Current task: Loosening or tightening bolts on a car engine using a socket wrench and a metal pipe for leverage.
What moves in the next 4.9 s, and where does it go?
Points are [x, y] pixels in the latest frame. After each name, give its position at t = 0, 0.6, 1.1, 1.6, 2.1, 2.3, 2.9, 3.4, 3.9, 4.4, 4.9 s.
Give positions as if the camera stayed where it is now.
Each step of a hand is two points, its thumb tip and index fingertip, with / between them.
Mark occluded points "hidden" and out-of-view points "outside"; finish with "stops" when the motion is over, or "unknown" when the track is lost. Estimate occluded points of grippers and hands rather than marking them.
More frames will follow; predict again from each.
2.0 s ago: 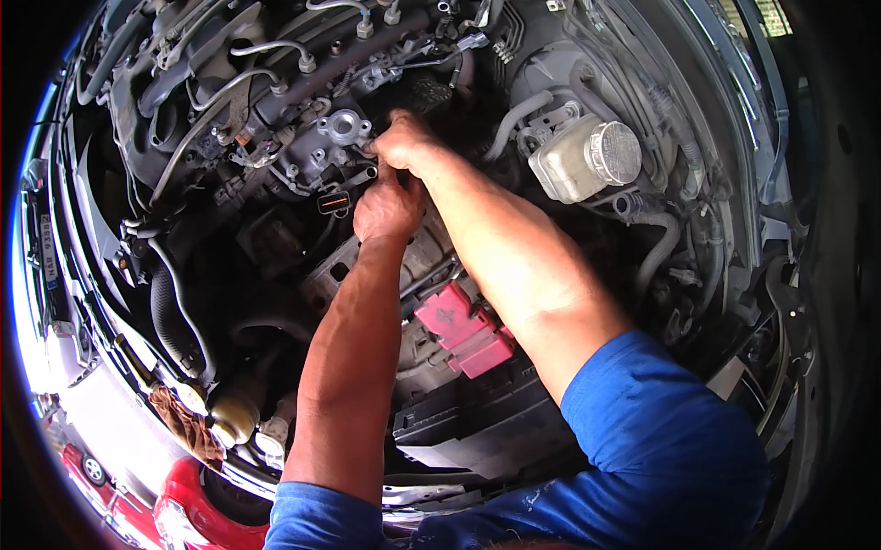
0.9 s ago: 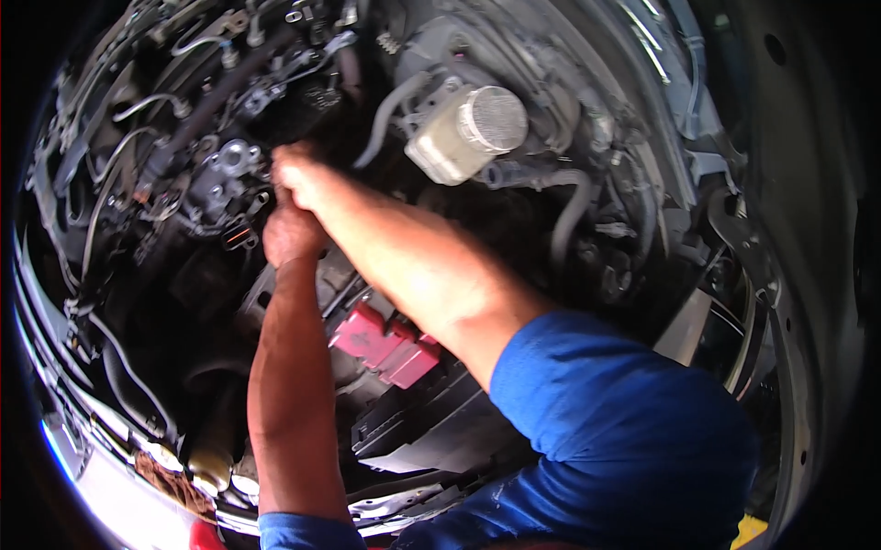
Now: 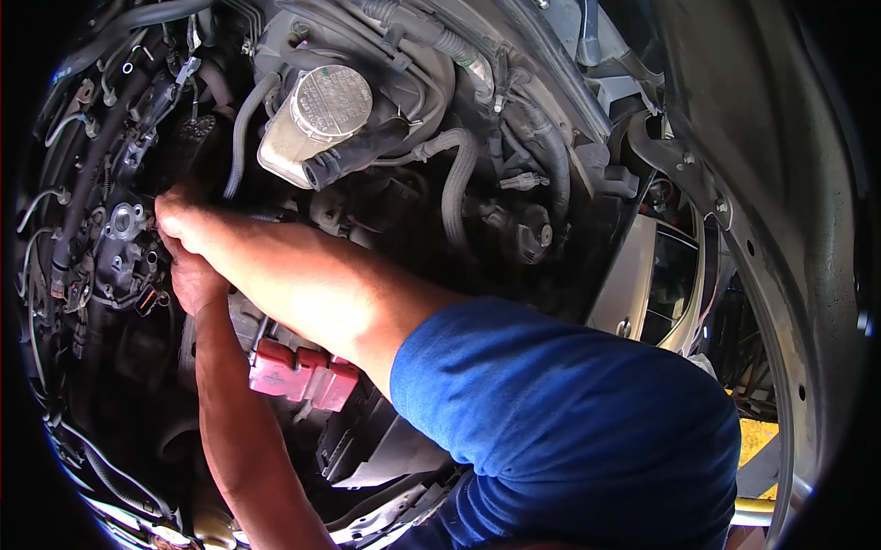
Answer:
left hand: [211, 239]/[161, 220] [208, 244]/[165, 228] [224, 230]/[180, 214] [220, 233]/[169, 216] [221, 238]/[167, 221] [224, 235]/[170, 218] [223, 227]/[173, 221] [227, 223]/[179, 219] stops
right hand: [169, 199]/[164, 199] [170, 208]/[165, 209] [182, 195]/[180, 199] [182, 192]/[176, 194] [174, 200]/[169, 193] [175, 198]/[178, 189] [177, 210]/[183, 190] [183, 196]/[195, 173] [196, 181]/[201, 173] [182, 190]/[194, 176] [181, 182]/[186, 178]

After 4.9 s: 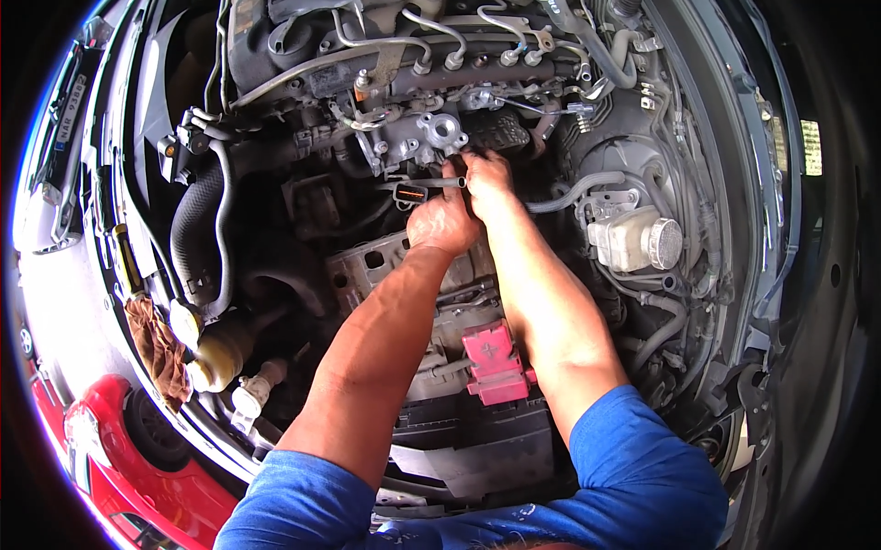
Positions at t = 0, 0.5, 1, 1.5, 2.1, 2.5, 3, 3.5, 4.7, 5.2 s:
right hand: [461, 146]/[462, 146] [456, 152]/[456, 147] [459, 149]/[462, 145] [456, 147]/[453, 149] [461, 145]/[460, 146] [461, 148]/[457, 147] [457, 149]/[457, 144] [456, 150]/[456, 146] [445, 160]/[453, 153] [448, 156]/[458, 151]

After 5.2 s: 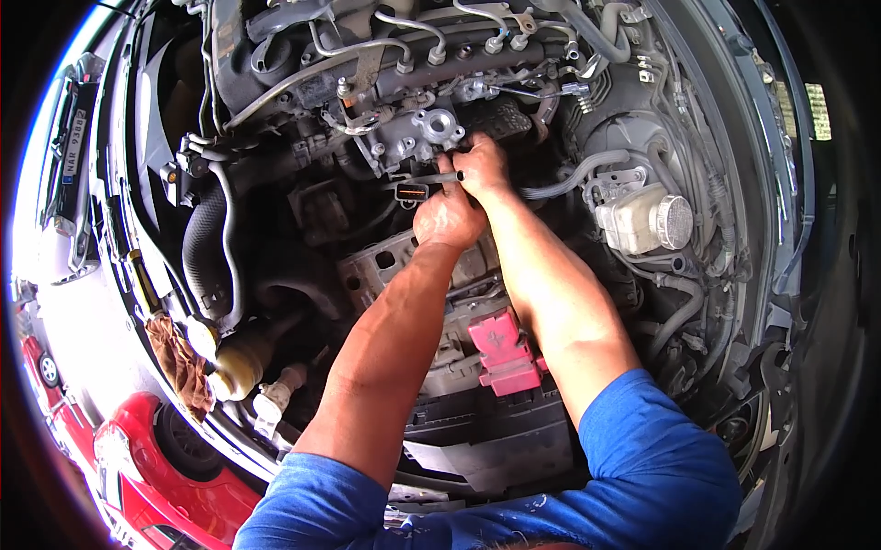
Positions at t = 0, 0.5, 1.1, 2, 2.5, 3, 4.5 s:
chrome socket wrench with extension: hidden hidden hidden [344, 190] [339, 152] [351, 165] [339, 151]
left hand: [477, 200]/[433, 155] [477, 201]/[433, 158] [477, 231]/[472, 193] [356, 216]/[376, 230] [351, 160]/[364, 169] [346, 162]/[359, 161] [350, 162]/[352, 165]
right hand: [451, 150]/[461, 144] [452, 148]/[464, 146] [495, 129]/[499, 135] [784, 249]/[813, 240] [763, 242]/[796, 230] [761, 245]/[791, 232] [761, 245]/[788, 232]

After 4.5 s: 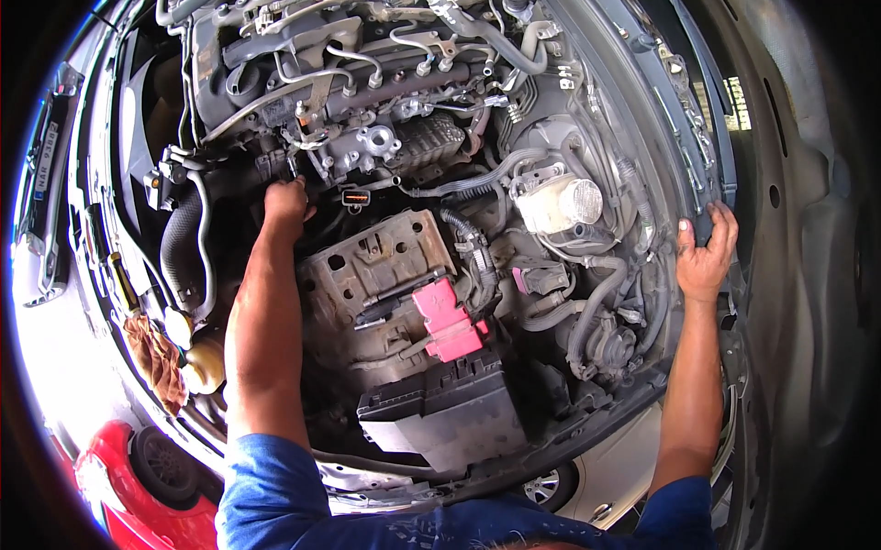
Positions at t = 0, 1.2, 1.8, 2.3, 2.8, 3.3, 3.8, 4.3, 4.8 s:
chrome socket wrench with extension: [293, 166] [290, 184] [295, 175] [300, 179] [298, 169] [301, 168] [298, 176] stops

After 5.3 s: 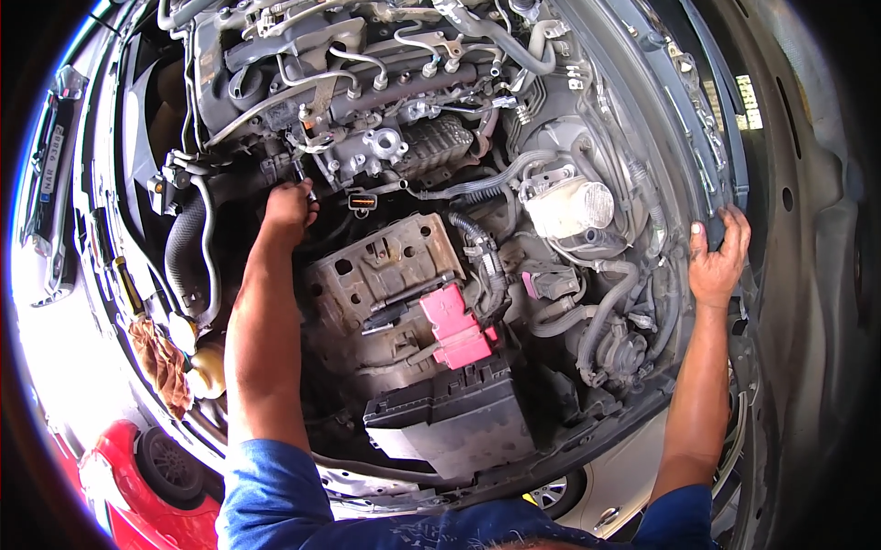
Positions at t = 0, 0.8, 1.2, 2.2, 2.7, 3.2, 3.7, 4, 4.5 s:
chrome socket wrench with extension: [303, 179] [310, 179] [315, 212] [446, 129] [472, 108] [466, 104] [464, 122] [477, 125] [475, 117]
left hand: [307, 179]/[311, 186] [315, 177]/[321, 193] [339, 227]/[339, 235] [300, 390]/[264, 357] [353, 363]/[330, 323] stops
right hand: [697, 221]/[722, 207] [696, 222]/[720, 208] [701, 212]/[727, 200] [458, 137]/[453, 134] [475, 119]/[473, 117] [467, 106]/[467, 102] [478, 131]/[467, 126] [485, 132]/[477, 134] [482, 121]/[479, 118]

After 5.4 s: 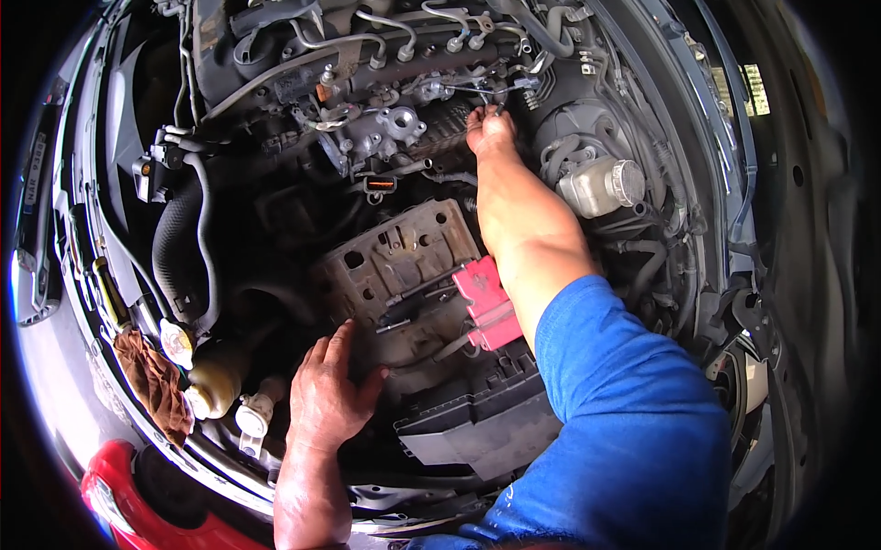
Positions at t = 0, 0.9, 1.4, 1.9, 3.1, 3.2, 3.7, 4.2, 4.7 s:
chrome socket wrench with extension: [485, 103] [484, 99] [504, 95] [524, 79] [510, 91] [503, 88] [453, 122] [489, 105] [483, 105]
left hand: [375, 375]/[346, 322] [377, 371]/[344, 323] [385, 370]/[351, 323] [393, 367]/[356, 316] [391, 360]/[358, 309] [389, 365]/[353, 314] [375, 369]/[339, 327] [387, 363]/[351, 316] [384, 364]/[348, 317]
right hand: [492, 104]/[487, 102] [496, 107]/[488, 104] [501, 108]/[496, 109] [521, 88]/[518, 90] [520, 99]/[511, 101] [505, 93]/[498, 95] [455, 122]/[449, 124] [499, 111]/[492, 115] [487, 116]/[480, 120]

